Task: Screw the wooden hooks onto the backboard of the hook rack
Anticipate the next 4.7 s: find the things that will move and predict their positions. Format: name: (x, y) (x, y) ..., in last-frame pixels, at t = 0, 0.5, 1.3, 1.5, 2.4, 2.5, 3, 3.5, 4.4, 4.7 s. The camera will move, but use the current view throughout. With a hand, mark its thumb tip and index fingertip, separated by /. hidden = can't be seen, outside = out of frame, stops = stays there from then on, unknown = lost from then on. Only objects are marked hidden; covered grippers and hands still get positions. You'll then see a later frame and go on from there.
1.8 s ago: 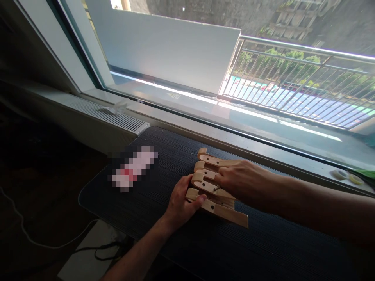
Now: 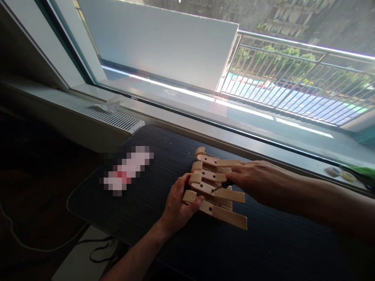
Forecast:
black-handled screwdriver: (226, 184) (226, 186) (223, 189) (226, 186) (204, 184) (204, 183) (202, 187) (203, 181) (209, 179) (203, 186)
right hand: (238, 183)/(227, 190) (237, 188)/(230, 189) (232, 189)/(227, 195) (229, 182)/(232, 187) (212, 185)/(215, 192) (210, 182)/(215, 188) (214, 186)/(210, 191) (198, 171)/(208, 174) (214, 181)/(214, 183) (207, 187)/(205, 188)

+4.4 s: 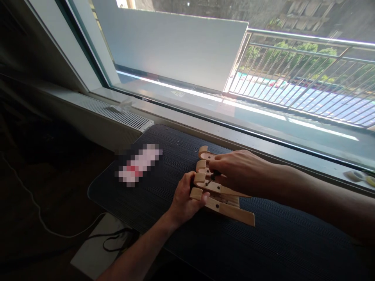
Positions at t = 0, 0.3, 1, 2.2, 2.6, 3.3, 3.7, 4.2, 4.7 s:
black-handled screwdriver: (214, 175) (209, 181) (211, 178) (209, 175) (210, 175) (211, 177) (212, 178) (214, 176) (210, 180)
left hand: (205, 194)/(198, 176) (205, 194)/(199, 176) (205, 195)/(198, 176) (199, 187)/(204, 178) stops
right hand: (219, 176)/(219, 179) (213, 181)/(211, 183) (217, 176)/(213, 180) (217, 174)/(214, 180) (221, 176)/(214, 181) unknown

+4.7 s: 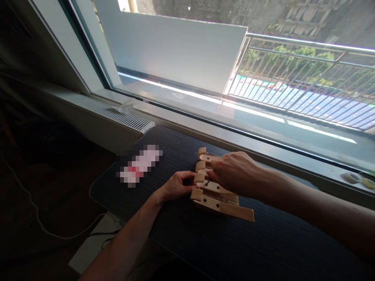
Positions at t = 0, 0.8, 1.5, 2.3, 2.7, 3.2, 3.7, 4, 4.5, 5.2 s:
right hand: (211, 173)/(218, 177) (218, 181)/(220, 181) (218, 180)/(219, 182) (215, 178)/(216, 182) stops

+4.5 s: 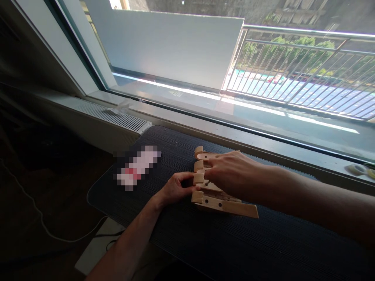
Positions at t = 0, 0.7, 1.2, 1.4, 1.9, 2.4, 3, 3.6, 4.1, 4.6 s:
black-handled screwdriver: (211, 181) (211, 182) (212, 183) (211, 182) (211, 184) (213, 184) (215, 184) (223, 176) (258, 209) (264, 196)
left hand: (200, 187)/(202, 179) (200, 187)/(202, 180) (199, 189)/(202, 181) (200, 188)/(202, 181) (200, 188)/(202, 182) (200, 189)/(202, 181) (200, 189)/(201, 182) (199, 189)/(202, 179) (203, 218)/(197, 190) (207, 213)/(205, 197)
right hand: (214, 180)/(217, 184) (213, 179)/(216, 183) (212, 180)/(213, 182) (211, 181)/(217, 185) (212, 180)/(213, 182) (218, 182)/(216, 184) (222, 187)/(217, 183) (217, 175)/(228, 181) (255, 221)/(248, 197) (253, 204)/(254, 174)

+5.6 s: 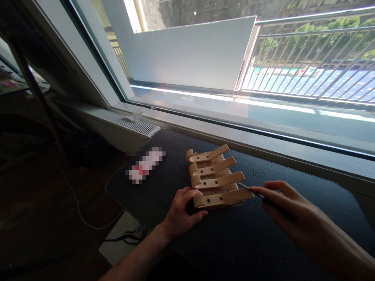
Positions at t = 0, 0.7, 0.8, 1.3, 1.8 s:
black-handled screwdriver: (267, 200) (226, 194) (223, 194) (225, 195) (227, 193)
left hand: (203, 213)/(200, 197) (202, 211)/(201, 206) stops
right hand: (263, 202)/(251, 187) (237, 200)/(230, 210) (234, 199)/(232, 210) (231, 199)/(225, 196) (226, 192)/(232, 196)

